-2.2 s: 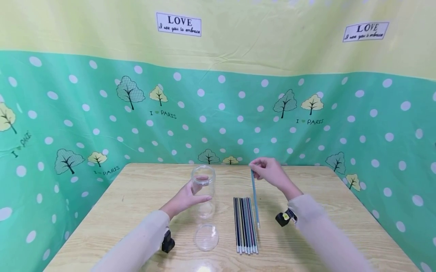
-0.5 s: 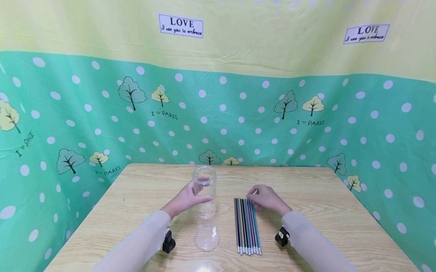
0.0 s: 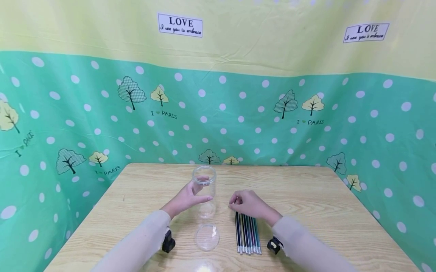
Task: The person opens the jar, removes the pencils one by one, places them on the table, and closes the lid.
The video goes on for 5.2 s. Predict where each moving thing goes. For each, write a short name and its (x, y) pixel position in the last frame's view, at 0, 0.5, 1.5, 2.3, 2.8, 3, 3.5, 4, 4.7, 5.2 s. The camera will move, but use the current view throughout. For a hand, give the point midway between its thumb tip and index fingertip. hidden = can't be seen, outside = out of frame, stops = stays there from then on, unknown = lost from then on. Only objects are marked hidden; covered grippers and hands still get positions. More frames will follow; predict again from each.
clear plastic jar lid: (207, 237) (207, 237) (210, 236) (218, 218) (219, 206) (218, 197) (209, 175) (204, 173) stops
right hand: (227, 208) (211, 226) (205, 239) (212, 221) (214, 208) (214, 199) (207, 181) (200, 177) (198, 178) (197, 177)

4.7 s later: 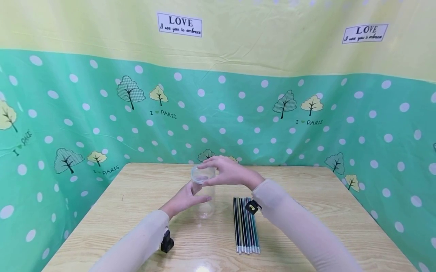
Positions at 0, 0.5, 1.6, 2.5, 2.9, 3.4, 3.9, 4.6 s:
right hand: (198, 178) (196, 177) (198, 169) (195, 174) (194, 164) (200, 172) (199, 174) (196, 174)

